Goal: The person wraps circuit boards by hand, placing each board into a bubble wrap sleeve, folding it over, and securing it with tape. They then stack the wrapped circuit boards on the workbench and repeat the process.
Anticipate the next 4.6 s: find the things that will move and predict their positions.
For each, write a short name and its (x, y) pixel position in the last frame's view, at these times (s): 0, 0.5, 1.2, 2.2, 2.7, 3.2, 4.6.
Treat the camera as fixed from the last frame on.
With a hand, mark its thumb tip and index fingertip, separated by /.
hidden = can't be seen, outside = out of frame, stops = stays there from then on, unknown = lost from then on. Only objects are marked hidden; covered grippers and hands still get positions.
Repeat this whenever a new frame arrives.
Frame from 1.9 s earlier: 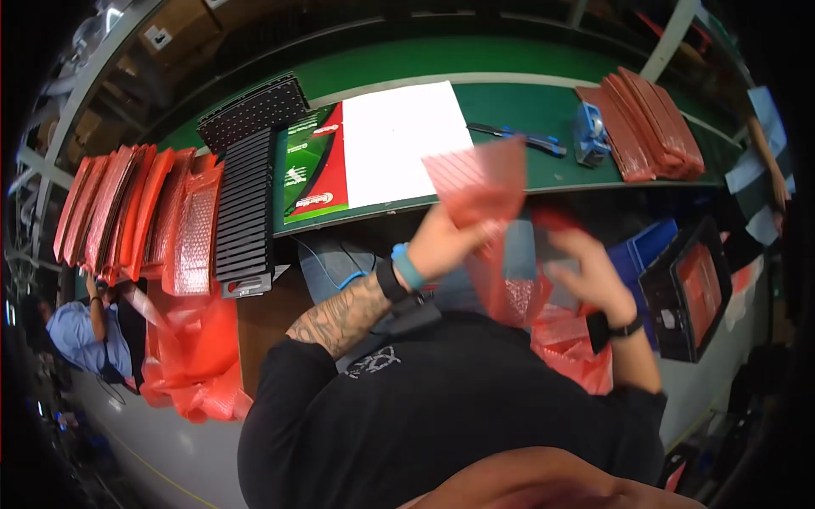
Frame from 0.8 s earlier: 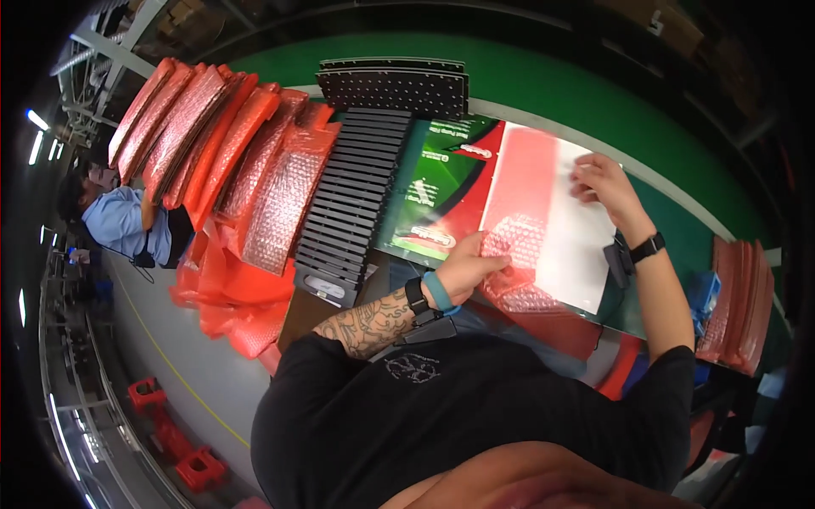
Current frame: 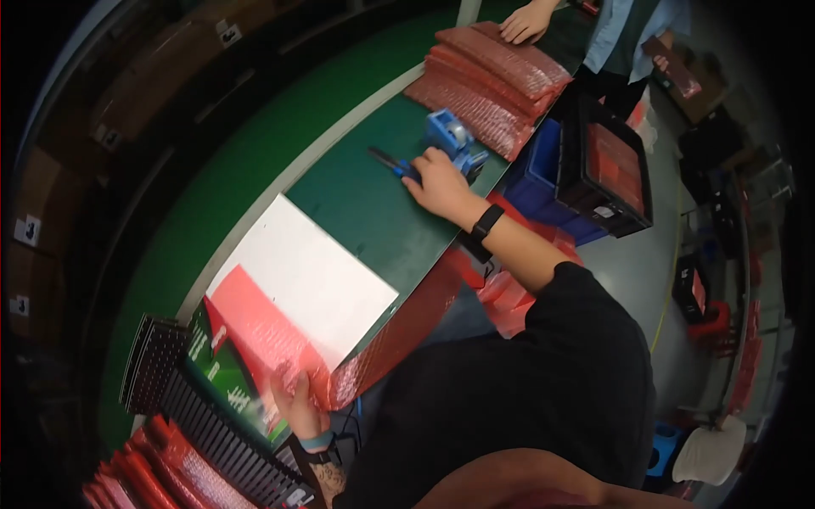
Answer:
red bubble wrap strip: (274, 337) (271, 327) (272, 335) (277, 332) (266, 321) (271, 331) (306, 338)
blue utility knife: (400, 168) (423, 149) (435, 168) stops
left hand: (300, 374)/(285, 362) (297, 364)/(279, 351) (305, 359)/(284, 351) (302, 351)/(281, 341) (296, 359)/(275, 346) (302, 371)/(283, 360) (337, 342)/(329, 325)
right hand: (411, 177)/(419, 164) (432, 166)/(437, 154) (676, 332)/(697, 323) (262, 81)/(264, 89) unknown

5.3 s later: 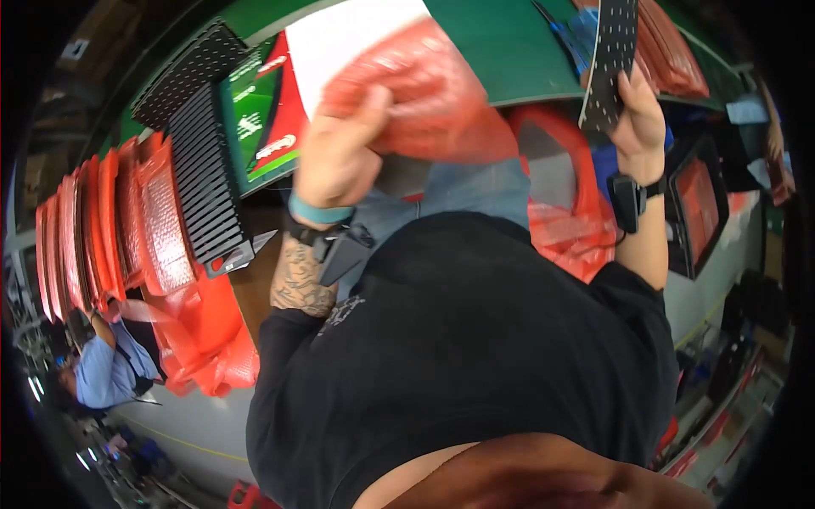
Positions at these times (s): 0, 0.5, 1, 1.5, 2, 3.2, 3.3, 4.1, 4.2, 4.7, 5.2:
red bubble wrap strip: (414, 102) (369, 60) (409, 97) (400, 129) (396, 137) (455, 200) (457, 201) (443, 168) (432, 147) (404, 5) (416, 7)
black dotted circuit board: (611, 57) (449, 54) (512, 63) (413, 96) (409, 103) (414, 116) (416, 117) (397, 73) (387, 48) outside outside
left hand: (386, 85)/(408, 53) (373, 53)/(360, 17) (420, 120)/(432, 112) (416, 131)/(433, 124) (404, 132)/(430, 126) (423, 161)/(430, 142) (424, 161)/(431, 142) (427, 156)/(435, 142) (423, 138)/(432, 126) (369, 11)/outside (406, 21)/(429, 15)
right hand: (629, 84)/(600, 44) (498, 94)/(470, 79) (542, 108)/(523, 92) (437, 114)/(424, 103) (426, 120)/(422, 102) (378, 52)/(378, 38) (379, 51)/(380, 38) (355, 0)/outside outside unknown

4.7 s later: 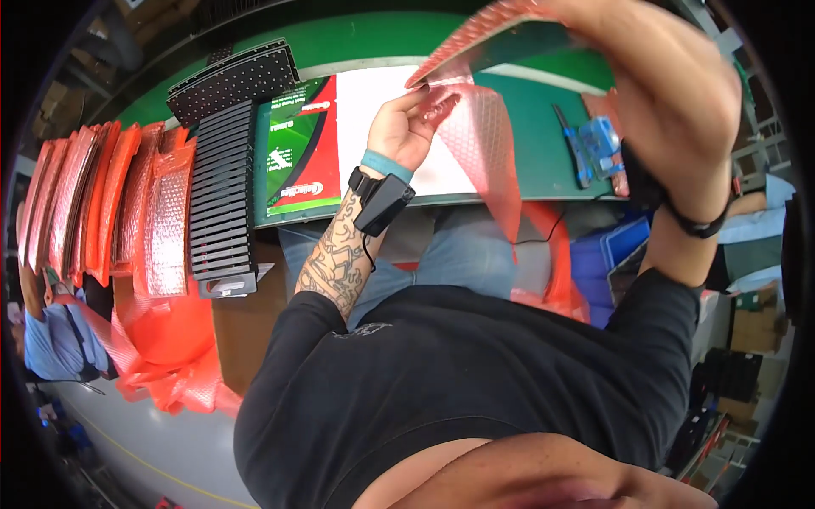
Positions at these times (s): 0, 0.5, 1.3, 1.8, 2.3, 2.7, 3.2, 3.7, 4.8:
red bubble wrap strip: (474, 108) (473, 105) (436, 153) (428, 164) (431, 163) (415, 165) (370, 168) (366, 161) (410, 231)
black dotted circuit board: (490, 45) (461, 40) (435, 142) (427, 149) (428, 152) (415, 158) (369, 160) (363, 148) hidden
black dotted circuit board: hidden hidden hidden hidden hidden (271, 34) (300, 32) hidden (375, 143)
left hand: (424, 90)/(434, 78) (449, 107)/(469, 106) (421, 175)/(454, 176) (419, 194)/(442, 192) (437, 212)/(444, 198) (417, 217)/(420, 199) (368, 221)/(368, 200) (366, 204)/(373, 183) (370, 194)/(385, 175)
right hand: (582, 25)/(545, 7) (542, 49)/(516, 21) (460, 197)/(449, 188) (464, 205)/(462, 198) (464, 211)/(466, 200) (337, 60)/(346, 61) (304, 43)/(322, 36) outside (400, 154)/(415, 125)

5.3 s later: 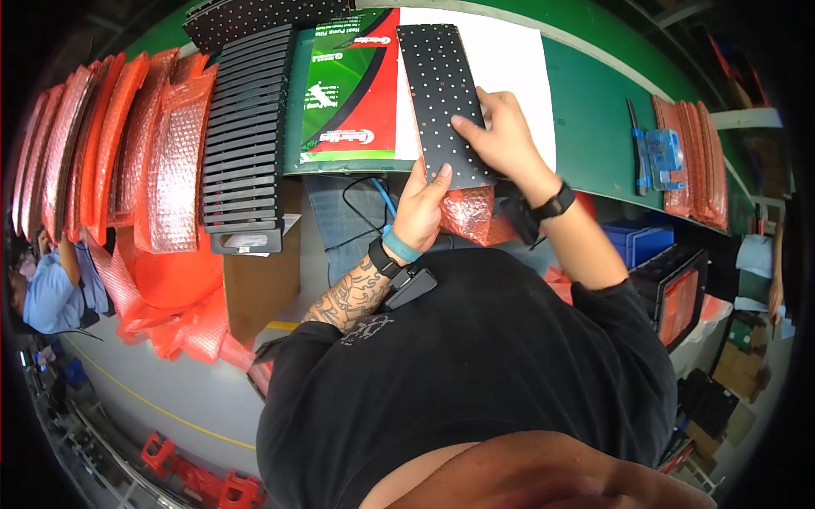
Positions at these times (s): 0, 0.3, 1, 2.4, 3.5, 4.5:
red bubble wrap strip: (466, 211) (469, 222) (525, 121) (516, 113) (505, 123) (487, 127)
black dotted circuit board: (446, 104) (458, 110) (565, 38) (530, 119) (524, 112) (477, 116)
black dotted circuit board: (267, 18) (267, 18) (267, 18) (267, 18) (267, 18) (240, 22)
left hand: (447, 165)/(451, 142) (451, 178)/(448, 149) (485, 90)/(493, 73) (504, 127)/(529, 132) (520, 176)/(524, 167) (491, 144)/(481, 142)
right hand: (460, 111)/(481, 77) (434, 24)/(436, 10) unknown

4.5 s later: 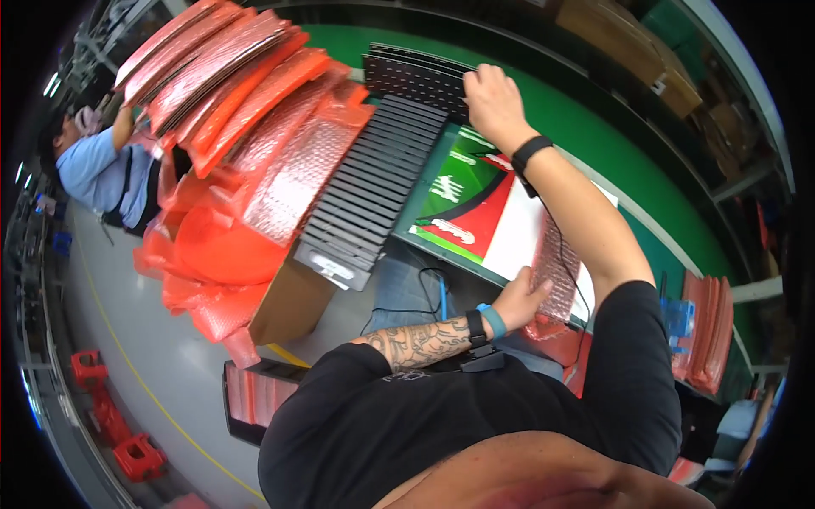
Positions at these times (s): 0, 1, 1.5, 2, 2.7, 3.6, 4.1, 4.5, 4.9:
red bubble wrap strip: (556, 274) (555, 255) (542, 342) (542, 344) (641, 257) (596, 267) (624, 272) (659, 270) (626, 193)
black dotted circuit board: (558, 265) (556, 248) hidden hidden hidden hidden hidden hidden hidden
black dotted circuit board: (420, 87) (594, 268) (569, 263) (568, 263) (690, 231) (598, 269) (631, 269) (676, 273) (637, 191)
left hand: (555, 288)/(546, 283) (537, 279)/(550, 283) (536, 280)/(553, 281) (552, 308)/(553, 287) (629, 235)/(634, 214) (587, 253)/(603, 264) (627, 265)/(636, 259) (677, 256)/(689, 257) (631, 209)/(637, 196)
right hand: (477, 101)/(480, 90) (602, 282)/(614, 266) (575, 283)/(592, 264) (591, 232)/(599, 219) unknown

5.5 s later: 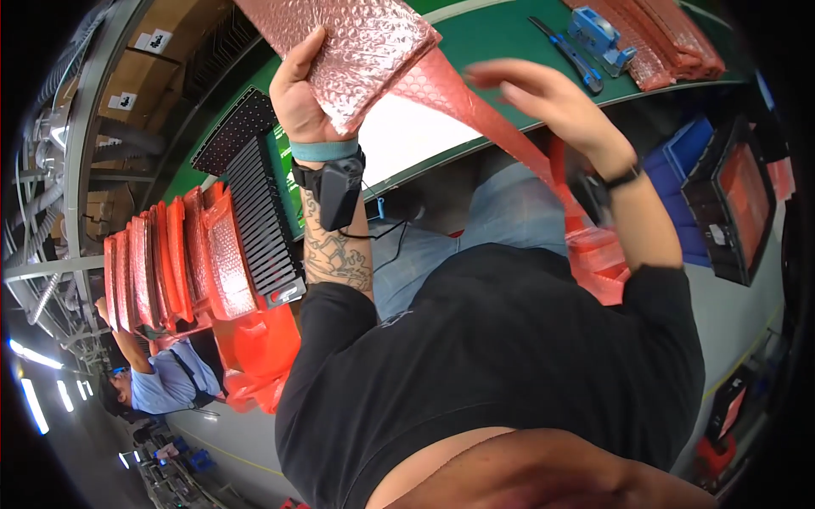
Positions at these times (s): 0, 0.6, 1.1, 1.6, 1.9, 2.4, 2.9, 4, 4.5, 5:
red bubble wrap strip: (357, 51) (335, 81) (424, 124) (400, 115) (390, 113) (422, 140) (392, 116) (454, 197) (468, 184) (357, 109)
black dotted circuit board: (341, 38) (299, 73) (421, 121) (395, 111) (387, 110) (417, 136) (389, 114) hidden hidden hidden
black dotted circuit board: (233, 131) (233, 131) (233, 131) (233, 131) (233, 131) (224, 147) (242, 61) (398, 122) (407, 116) (358, 63)
left hand: (307, 41)/(328, 18) (318, 90)/(321, 65) (425, 138)/(435, 129) (409, 141)/(409, 128) (413, 140)/(403, 138) (408, 142)/(408, 145) (399, 135)/(410, 139) (389, 166)/(406, 155) (425, 155)/(413, 148) (388, 132)/(363, 120)
right hand: (507, 105)/(479, 86) (553, 198)/(541, 187) (480, 111)/(469, 119) (435, 117)/(439, 110) (404, 103)/(417, 94) (245, 123)/(242, 117) (280, 50)/(277, 34) (420, 125)/(423, 94) (367, 76)/(369, 67) outside

